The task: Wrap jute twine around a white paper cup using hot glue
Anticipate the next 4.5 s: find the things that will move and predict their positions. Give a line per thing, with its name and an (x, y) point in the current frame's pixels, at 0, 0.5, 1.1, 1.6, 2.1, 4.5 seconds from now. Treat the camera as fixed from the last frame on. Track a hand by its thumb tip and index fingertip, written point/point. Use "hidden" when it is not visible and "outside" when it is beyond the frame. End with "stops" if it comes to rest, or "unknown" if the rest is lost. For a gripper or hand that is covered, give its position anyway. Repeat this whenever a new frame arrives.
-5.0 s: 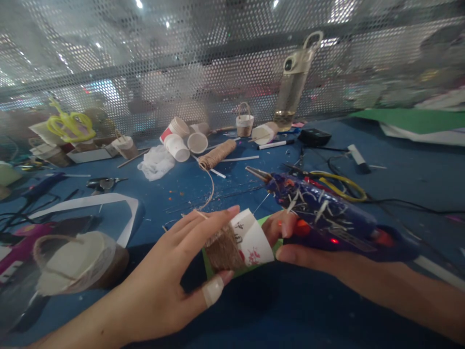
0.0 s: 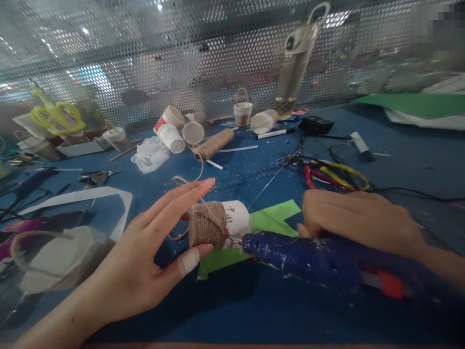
twine-wrapped white paper cup: (218, 225) (218, 228) (223, 230) (237, 228) (244, 239) (241, 241)
blue hot glue gun: hidden hidden (335, 224) (329, 197) (333, 202) (347, 202)
left hand: (203, 239)/(210, 184) (203, 243)/(213, 187) (203, 244)/(215, 188) (220, 247)/(217, 189) (218, 236)/(223, 195) (230, 281)/(226, 206)

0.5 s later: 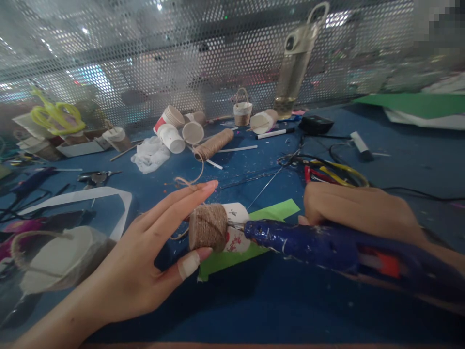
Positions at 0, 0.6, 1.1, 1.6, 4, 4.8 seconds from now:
twine-wrapped white paper cup: (218, 228) (223, 230) (237, 227) (244, 239) (241, 241) (226, 226)
blue hot glue gun: hidden (334, 224) (328, 197) (332, 202) (347, 202) (323, 211)
left hand: (203, 243)/(213, 187) (203, 244)/(214, 188) (220, 247)/(217, 189) (218, 236)/(223, 195) (230, 280)/(226, 206) (215, 246)/(209, 205)

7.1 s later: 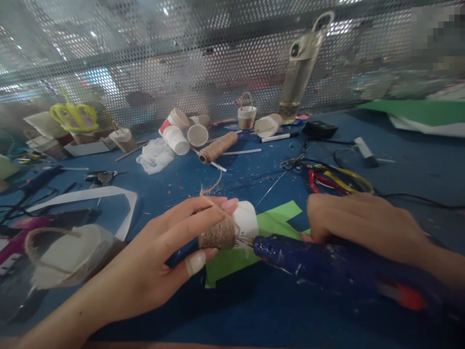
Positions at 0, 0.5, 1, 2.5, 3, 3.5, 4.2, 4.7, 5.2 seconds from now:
twine-wrapped white paper cup: (229, 227) (229, 229) (228, 229) (226, 228) (240, 247) (254, 259) (259, 268) (265, 276) (269, 282)
blue hot glue gun: hidden (346, 260) (346, 265) (341, 267) (354, 213) (351, 221) (344, 207) (339, 212) (334, 218)
left hand: (202, 243)/(233, 205) (200, 245)/(235, 210) (197, 243)/(233, 210) (209, 244)/(225, 197) (221, 265)/(226, 194) (234, 276)/(238, 199) (233, 288)/(238, 206) (236, 295)/(247, 232) (243, 308)/(258, 262)

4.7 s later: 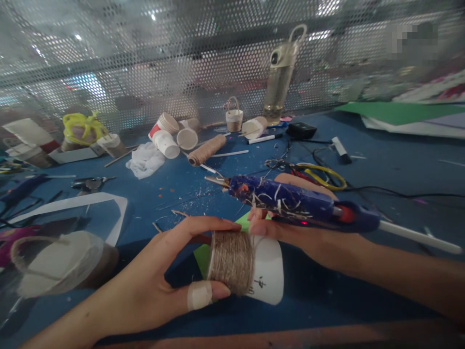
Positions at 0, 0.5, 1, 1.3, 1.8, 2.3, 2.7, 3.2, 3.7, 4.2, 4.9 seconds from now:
twine-wrapped white paper cup: (245, 265) (248, 269) (243, 260) (235, 248) (230, 250) (224, 246) (221, 251) (218, 253) (217, 257) (224, 250) (232, 256)
blue hot glue gun: (302, 204) (297, 208) (291, 203) (305, 204) (309, 222) (312, 253) (307, 224) (298, 233) (298, 189) (280, 198) (288, 195)
jute twine spool: (207, 149) (207, 149) (207, 149) (207, 149) (207, 149) (207, 149) (207, 149) (203, 149) (201, 156) (178, 166) (151, 170)
left hand: (221, 285)/(229, 227) (227, 295)/(238, 252) (223, 283)/(233, 237) (216, 274)/(228, 224) (222, 271)/(237, 236) (222, 274)/(242, 217) (218, 274)/(225, 216) (208, 233)/(226, 197) (219, 280)/(254, 235) (225, 315)/(273, 295) (230, 327)/(274, 305)
right hand: (246, 230)/(266, 217) (241, 231)/(268, 221) (241, 235)/(265, 220) (248, 228)/(261, 214) (254, 249)/(269, 231) (276, 289)/(275, 260) (256, 268)/(259, 240) (253, 272)/(262, 248) (257, 211)/(238, 200) (251, 221)/(222, 205) unknown

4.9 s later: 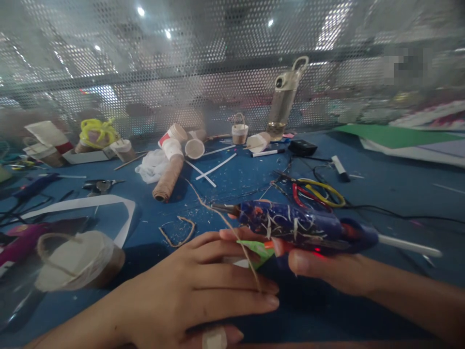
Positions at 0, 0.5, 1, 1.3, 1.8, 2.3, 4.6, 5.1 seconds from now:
twine-wrapped white paper cup: (238, 263) (221, 268) (221, 266) (222, 262) (218, 245) (215, 229) (209, 230) (210, 233)
blue hot glue gun: (291, 209) (296, 208) (292, 218) (288, 225) (298, 219) (304, 244) (310, 277) (314, 272)
left hand: (235, 329)/(277, 309) (225, 300)/(224, 263) (217, 296)/(224, 239) (219, 286)/(217, 239) (213, 262)/(231, 225) (211, 246)/(213, 194) (215, 249)/(206, 213) (217, 252)/(205, 214)

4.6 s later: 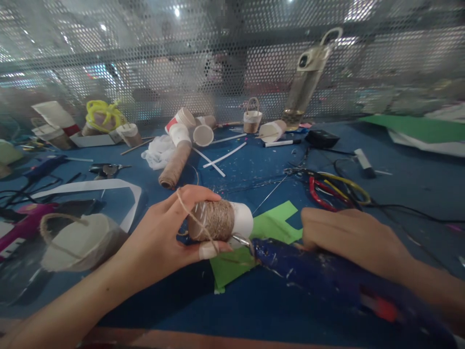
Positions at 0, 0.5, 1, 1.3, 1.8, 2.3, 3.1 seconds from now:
blue hot glue gun: (338, 281) (343, 276) (345, 279) (344, 287) (345, 274) stops
left hand: (227, 241)/(218, 201) (229, 245)/(216, 203) (230, 247)/(219, 205) (232, 250)/(220, 203) (228, 247)/(223, 204) (226, 242)/(227, 207) (225, 244)/(229, 210)
right hand: (303, 232)/(317, 260) (308, 234)/(323, 256) (310, 235)/(324, 259) (305, 235)/(321, 264) (309, 234)/(331, 255) (309, 234)/(326, 257) (312, 240)/(327, 259)

